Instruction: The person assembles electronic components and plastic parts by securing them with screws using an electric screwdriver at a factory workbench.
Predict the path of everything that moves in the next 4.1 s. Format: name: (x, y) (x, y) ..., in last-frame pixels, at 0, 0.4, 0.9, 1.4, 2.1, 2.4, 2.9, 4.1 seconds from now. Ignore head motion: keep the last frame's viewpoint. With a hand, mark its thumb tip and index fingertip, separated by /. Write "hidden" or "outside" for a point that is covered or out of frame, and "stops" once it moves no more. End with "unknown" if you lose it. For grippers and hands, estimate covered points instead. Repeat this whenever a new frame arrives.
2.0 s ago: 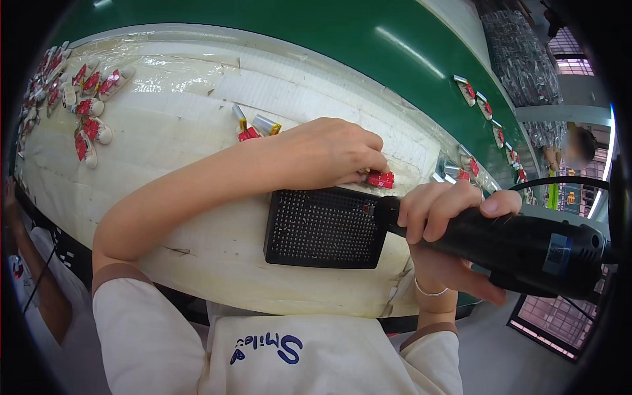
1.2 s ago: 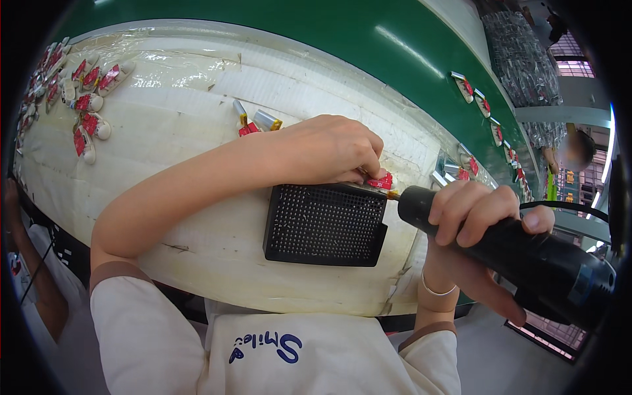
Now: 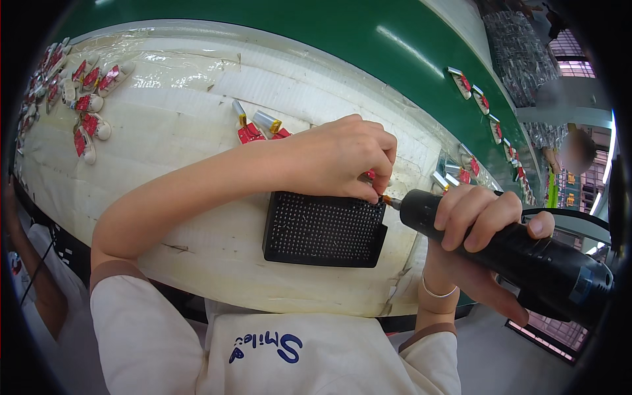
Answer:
black electric screwdriver: (509, 252) (514, 254) (556, 286) (541, 269) (515, 196) (512, 186) (498, 256) (503, 256)
red circuit board in white shell: (369, 177) (369, 177) (369, 177) (369, 177) (369, 177) (369, 177) (369, 177) (382, 193)
red circuit board in white shell: (463, 177) (463, 177) (472, 174) (397, 167) (364, 162) (365, 164) (366, 169) (366, 169)
red circuit board in white shell: (474, 167) (474, 167) (476, 166) (413, 164) (401, 158) (396, 155) (387, 152) (388, 124)
left hand: (368, 202)/(372, 191) (376, 204)/(378, 195) (438, 208)/(459, 202) (388, 176)/(405, 169) (359, 170)/(369, 153) (361, 167)/(376, 155) (356, 169)/(377, 155) (365, 186)/(363, 175)
right hand: (504, 347)/(541, 227) (504, 349)/(546, 229) (543, 369)/(590, 301) (530, 356)/(578, 260) (508, 281)/(510, 153) (523, 252)/(503, 142) (500, 338)/(516, 229) (488, 325)/(502, 216)

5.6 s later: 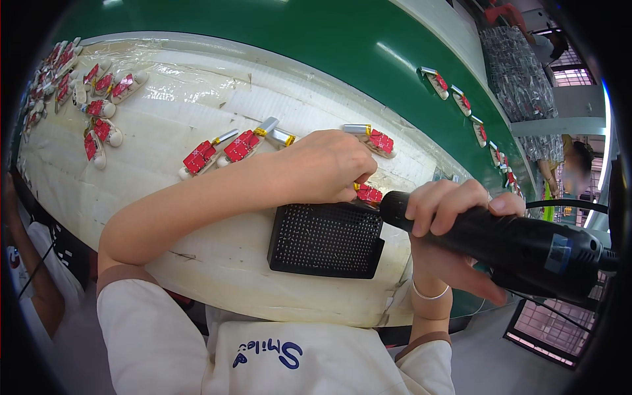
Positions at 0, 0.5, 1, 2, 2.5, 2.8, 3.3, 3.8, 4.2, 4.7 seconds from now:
black electric screwdriver: (494, 240) (489, 237) (476, 265) (510, 259) (506, 263) (487, 290) (503, 297) (508, 271) (504, 279) (492, 291)
red circuit board in white shell: (368, 194) (371, 198) (363, 187) (389, 207) (391, 209) (375, 197) (351, 178) (326, 159) stops
red circuit board in white shell: (380, 141) (380, 141) (380, 141) (380, 141) (380, 141) (380, 141) (401, 208) (402, 210) stops
left hand: (351, 188)/(347, 177) (355, 192)/(350, 180) (340, 190)/(348, 169) (381, 209)/(385, 197) (380, 212)/(384, 197) (387, 164)/(405, 144) (391, 206)/(392, 195) (387, 206)/(389, 197) (388, 208)/(390, 197) (390, 211)/(400, 197)
right hand: (492, 326)/(503, 203) (489, 313)/(487, 196) (485, 346)/(480, 239) (496, 332)/(522, 228) (495, 334)/(521, 228) (487, 357)/(500, 265) (495, 362)/(526, 274) (494, 342)/(517, 238) (495, 343)/(514, 249) (490, 356)/(501, 267)

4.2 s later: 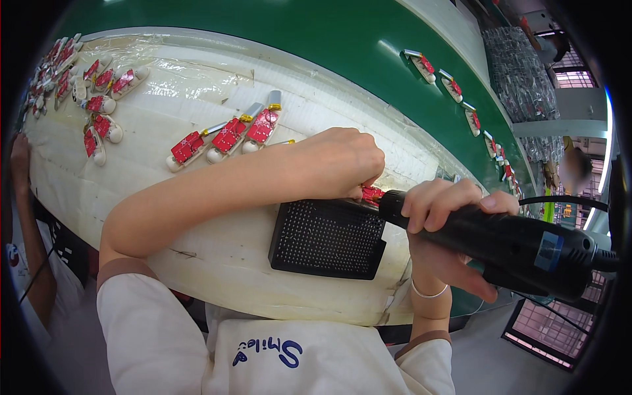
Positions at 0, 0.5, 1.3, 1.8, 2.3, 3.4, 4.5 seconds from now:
black electric screwdriver: (489, 236) (478, 254) (485, 265) (490, 259) (490, 263) (505, 236) (503, 206)
red circuit board in white shell: (371, 195) (371, 195) (377, 197) (381, 199) (372, 199) (361, 181) hidden
red circuit board in white shell: (425, 66) (425, 66) (425, 66) (425, 66) (425, 66) (425, 66) (437, 85)
left hand: (356, 189)/(357, 178) (358, 191)/(367, 176) (353, 232)/(362, 223) (345, 225)/(346, 214) (358, 197)/(366, 186) (334, 178)/(342, 164) (419, 96)/(417, 79)
right hand: (491, 314)/(493, 201) (488, 332)/(483, 223) (493, 337)/(503, 237) (498, 335)/(499, 232) (498, 335)/(492, 229) (505, 312)/(521, 197) (472, 253)/(475, 170)

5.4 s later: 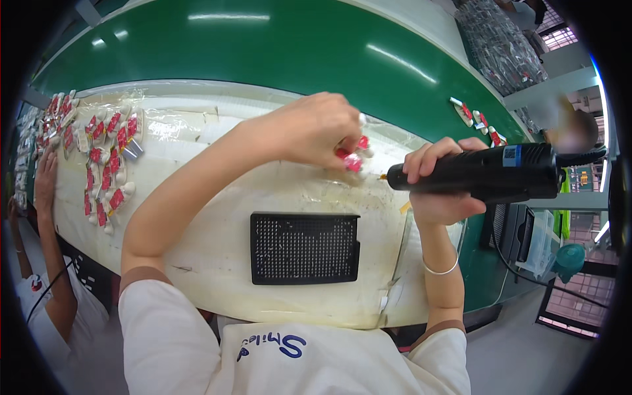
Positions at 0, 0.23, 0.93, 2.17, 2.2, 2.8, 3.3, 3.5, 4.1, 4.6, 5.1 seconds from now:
black electric screwdriver: (474, 174) (484, 223) (478, 239) (459, 246) (462, 246) (455, 208) (466, 237) (462, 238) (457, 198) (454, 211) (433, 232)
red circuit board in white shell: (350, 161) (336, 178) (334, 178) (335, 193) (335, 197) (338, 201) (332, 201) (332, 201) (339, 200) stops
red circuit board in white shell: (361, 144) (341, 152) stops
red circuit board in white shell: (360, 121) (322, 130) stops
left hand: (346, 169)/(344, 149) (330, 183)/(336, 161) (333, 275)/(361, 242) (329, 193)/(327, 178) (330, 200)/(328, 185) (329, 212)/(326, 195) (341, 214)/(337, 209) (343, 216)/(339, 210) (328, 207)/(326, 198) (319, 202)/(328, 196) (321, 199)/(330, 194)
right hand: (489, 224)/(460, 132) (510, 293)/(497, 166) (490, 314)/(476, 202) (473, 324)/(451, 210) (479, 327)/(460, 211) (466, 296)/(448, 169) (489, 323)/(483, 198) (486, 324)/(473, 200) (479, 277)/(448, 160) (475, 301)/(458, 170) (458, 317)/(419, 195)

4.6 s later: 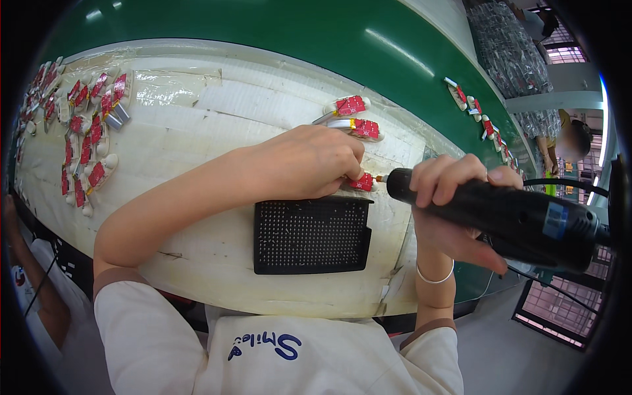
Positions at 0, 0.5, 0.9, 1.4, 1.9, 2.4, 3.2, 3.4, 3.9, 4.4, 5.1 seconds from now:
black electric screwdriver: (492, 212) (478, 232) (491, 234) (484, 222) (472, 234) (490, 253) (499, 193) (500, 191) (488, 228) (488, 232) (493, 243)
red circuit board in white shell: (361, 182) (358, 181) (363, 185) (362, 186) (320, 160) (269, 132) stops
red circuit board in white shell: (365, 128) (365, 128) (365, 128) (365, 128) (365, 128) (372, 153) (369, 174) (369, 174) (368, 174) (370, 177) (381, 178)
left hand: (338, 181)/(347, 176) (340, 178)/(349, 173) (348, 191)/(355, 180) (350, 189)/(355, 180) (327, 144)/(343, 120) (351, 155)/(355, 145) (351, 174)/(349, 168) (351, 174)/(350, 168) (345, 179)/(352, 166) (351, 183)/(355, 171) (346, 217)/(345, 208)
right hand: (498, 300)/(503, 173) (489, 314)/(470, 193) (501, 325)/(504, 198) (488, 297)/(479, 180) (490, 322)/(476, 202) (497, 335)/(515, 224) (504, 273)/(498, 153) (506, 271)/(499, 150) (503, 315)/(486, 196) (496, 315)/(480, 200) (504, 326)/(497, 210)

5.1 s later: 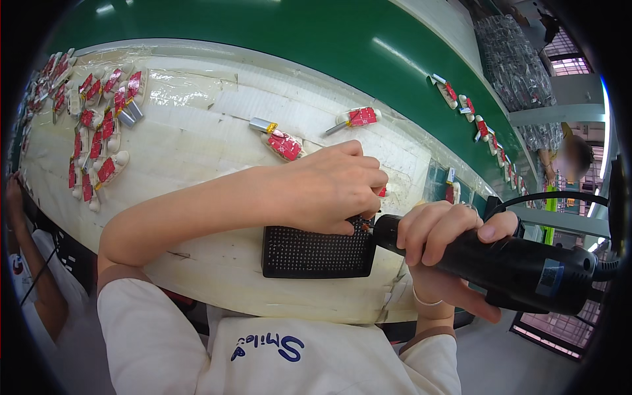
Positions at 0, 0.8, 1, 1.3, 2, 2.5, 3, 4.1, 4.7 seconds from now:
black electric screwdriver: (484, 258) (492, 264) (499, 253) (490, 231) (484, 248) (474, 245) (483, 233) (472, 253) (485, 221)
red circuit board in white shell: (382, 191) (382, 191) (376, 187) (375, 188) (317, 175) (279, 165) (244, 155) hidden hidden
red circuit board in white shell: (362, 117) (362, 117) (362, 117) (362, 117) (362, 117) (366, 185) (367, 191) (352, 193) (353, 195)
left hand: (348, 225)/(348, 216) (358, 224)/(362, 214) (354, 196)/(361, 187) (354, 194)/(356, 188) (300, 174)/(306, 158) (351, 192)/(360, 183) (354, 202)/(357, 192) (334, 195)/(345, 182) (340, 196)/(345, 186)
right hand: (491, 334)/(489, 229) (488, 340)/(502, 236) (499, 332)/(516, 224) (489, 312)/(492, 196) (494, 336)/(499, 226) (488, 323)/(474, 208) (496, 315)/(484, 198) (478, 336)/(471, 226) (488, 305)/(488, 182)

